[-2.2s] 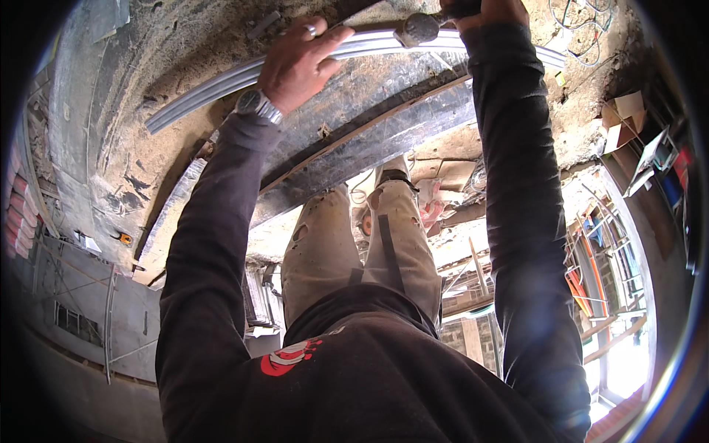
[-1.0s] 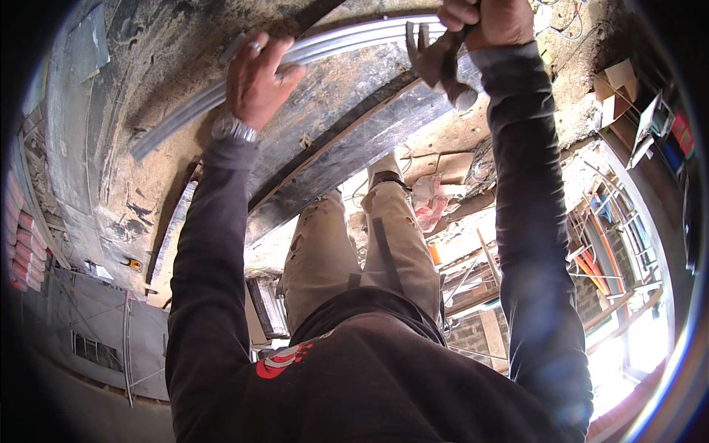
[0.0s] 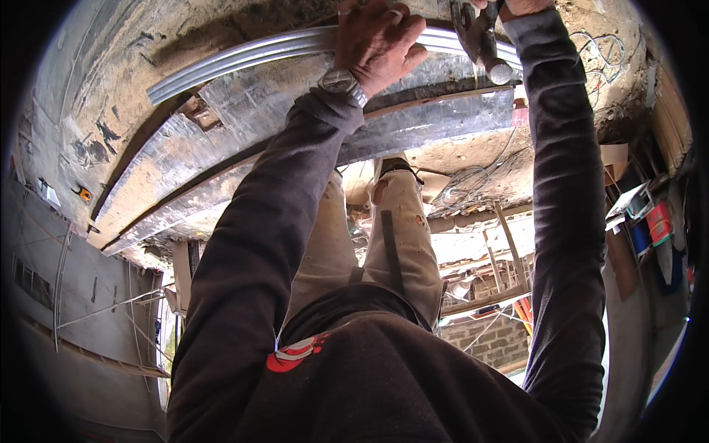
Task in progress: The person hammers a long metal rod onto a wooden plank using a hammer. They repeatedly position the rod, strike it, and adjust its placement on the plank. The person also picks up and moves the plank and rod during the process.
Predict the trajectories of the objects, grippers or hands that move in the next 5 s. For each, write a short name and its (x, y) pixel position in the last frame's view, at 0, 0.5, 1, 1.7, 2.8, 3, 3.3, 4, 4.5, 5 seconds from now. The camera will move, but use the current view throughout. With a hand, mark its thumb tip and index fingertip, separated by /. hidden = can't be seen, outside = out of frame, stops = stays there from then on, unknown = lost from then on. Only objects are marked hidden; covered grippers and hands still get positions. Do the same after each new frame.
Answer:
long ribbed silver metal rod: (330, 40) (330, 37) (397, 32) (396, 30) (388, 21) (391, 25) (402, 22) (372, 11) stops
claw hammer: (485, 22) (483, 23) (525, 71) (575, 94) (590, 142) (517, 121) (438, 143) (462, 164) (446, 151) (471, 114)
left hand: (422, 49)/(414, 26) (435, 43)/outside (423, 42)/(418, 6) (423, 50)/outside (410, 40)/outside (410, 42)/outside (432, 61)/outside (366, 130)/(360, 132) (398, 216)/(404, 210) (355, 173)/(354, 169)

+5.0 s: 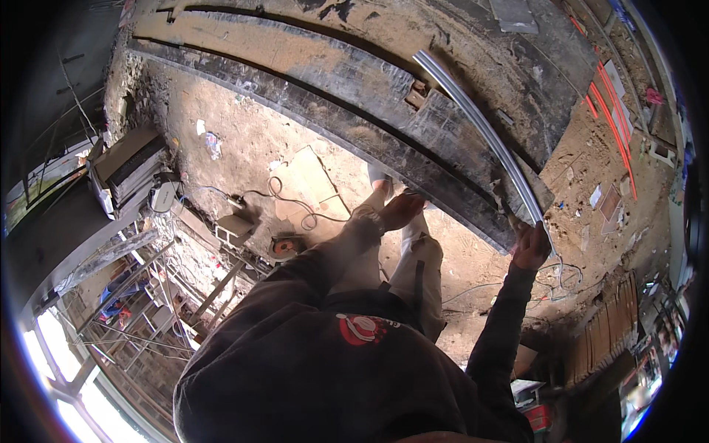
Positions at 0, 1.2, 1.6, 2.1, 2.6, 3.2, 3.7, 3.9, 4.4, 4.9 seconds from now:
long ribbed silver metal rod: (495, 142) (468, 126) (420, 72) (347, 30) (323, 23) (342, 48) (318, 11) (298, 1) outside (254, 8)
claw hammer: (513, 219) (498, 170) (481, 172) (358, 48) (258, 18) (443, 86) (320, 38) (253, 12) (236, 17) (286, 32)
left hand: (421, 209)/(420, 207) (406, 122)/(396, 96) (333, 126)/(321, 117) (251, 124)/(245, 128) (241, 134)/(242, 142) (238, 147)/(238, 156) (199, 120)/(208, 123) (186, 119)/(195, 122) (183, 113)/(191, 119) (176, 118)/(183, 124)
right hand: (526, 224)/(539, 219) (520, 192)/(510, 212) (446, 176)/(456, 180) (395, 14)/(395, 35) outside/(281, 1) (491, 94)/(474, 93) (348, 37)/(341, 38) (276, 2)/(275, 8) (250, 9)/(258, 12) (296, 26)/(299, 34)

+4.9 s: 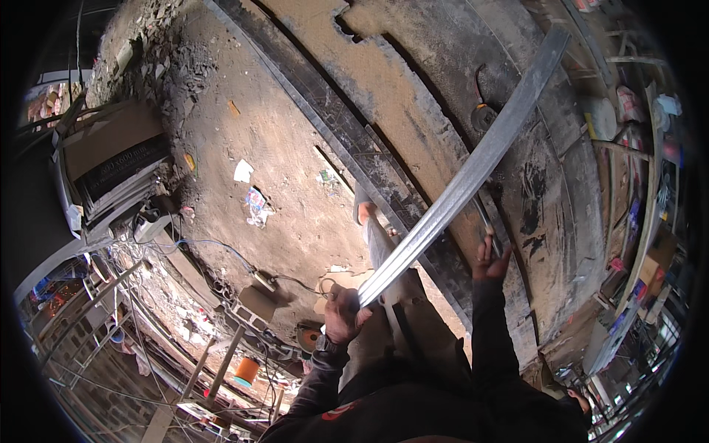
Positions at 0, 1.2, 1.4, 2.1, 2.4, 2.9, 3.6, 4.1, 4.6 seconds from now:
long ribbed silver metal rod: (482, 161) outside outside (333, 5) outside outside outside outside (340, 4)
claw hammer: (483, 213) (334, 13) (352, 38) outside outside outside outside outside outside
left hand: (378, 309)/(360, 298) (171, 108)/(166, 111) (196, 89)/(186, 75) outside outside outside outside outside outside
right hand: (513, 245)/(497, 236) (367, 19)/(365, 26) (382, 26)/(381, 38) outside outside outside outside outside outside

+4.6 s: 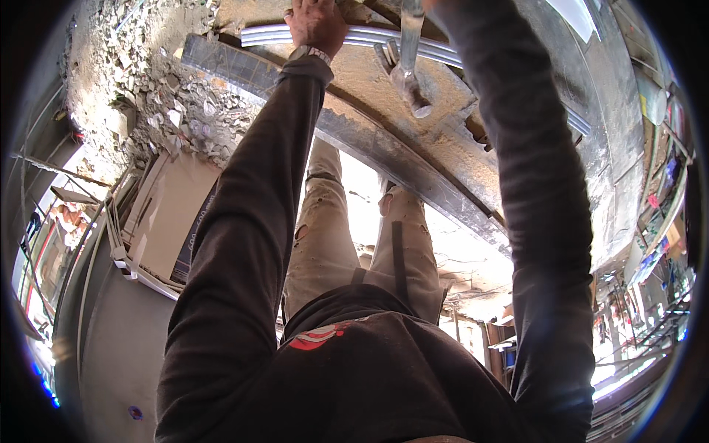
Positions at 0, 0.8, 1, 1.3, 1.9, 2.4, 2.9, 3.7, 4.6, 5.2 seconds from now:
long ribbed silver metal rod: (441, 52) (365, 38) (360, 38) (358, 37) (410, 46) (420, 47) (410, 45) (445, 53) (445, 53) (416, 44)
claw hammer: (410, 39) outside outside outside outside (359, 41) (395, 147) (428, 138) (464, 161) (416, 144)
left hand: (335, 0)/outside (349, 9)/outside (349, 8)/outside (350, 7)/outside (360, 2)/outside (353, 8)/(351, 3) (362, 12)/(357, 7) (414, 84)/(429, 82) (374, 200)/(378, 209) (346, 32)/(333, 2)

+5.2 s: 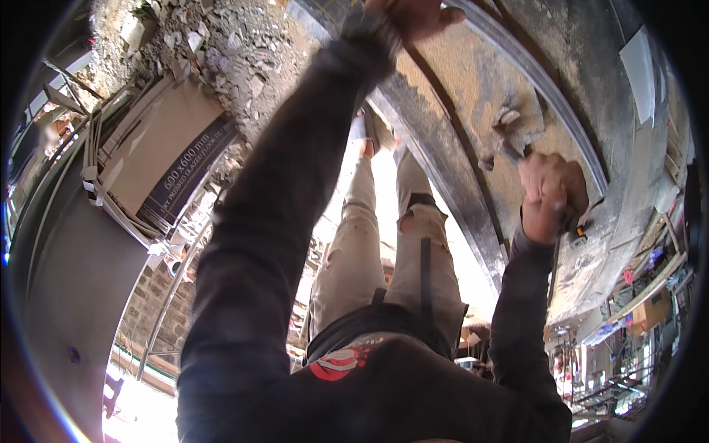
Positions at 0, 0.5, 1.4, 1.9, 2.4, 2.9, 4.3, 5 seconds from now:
long ribbed silver metal rod: (515, 53) (487, 91) (454, 69) (466, 68) (459, 57) (452, 80) stops
claw hammer: (512, 153) (511, 187) (422, 40) (367, 52) hidden hidden (388, 101) (402, 68)
left hand: (455, 7)/outside (416, 60)/(414, 43) (395, 118)/(373, 99) (410, 121)/(388, 101) (404, 111)/(381, 86) outside outside outside
right hand: (558, 192)/(547, 184) (574, 192)/(550, 207) outside outside unknown

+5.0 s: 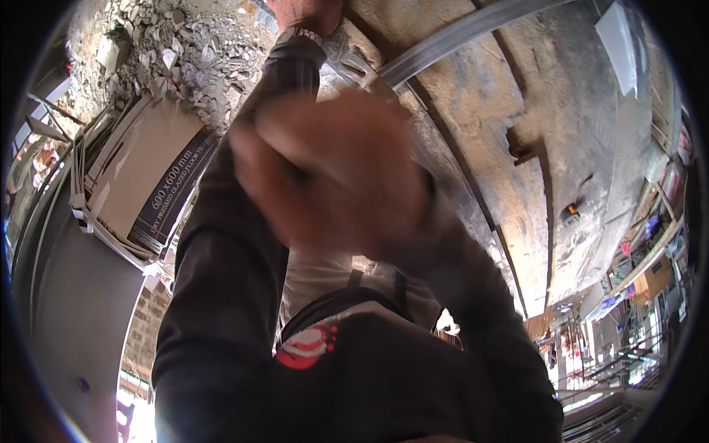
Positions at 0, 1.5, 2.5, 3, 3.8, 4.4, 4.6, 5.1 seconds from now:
long ribbed silver metal rod: (487, 19) (487, 19) (487, 19) (432, 28) (526, 255) (517, 334) (511, 327) (529, 298)
claw hammer: (363, 80) (456, 256) (499, 272) (516, 305) (510, 309) (515, 335) (517, 334) (522, 313)
left hand: outside (371, 147)/(384, 136) (367, 211)/(372, 203) (289, 83)/(258, 49) (393, 239)/(387, 234) (459, 299)/(459, 296) (468, 300)/(468, 296) (487, 288)/(483, 282)
right hand: (319, 191)/(365, 222) (464, 300)/(467, 311) (529, 295)/(518, 304) (533, 329)/(524, 336) (515, 331)/(508, 334) (530, 340)/(518, 341) (537, 332)/(527, 337) (555, 310)/(548, 312)

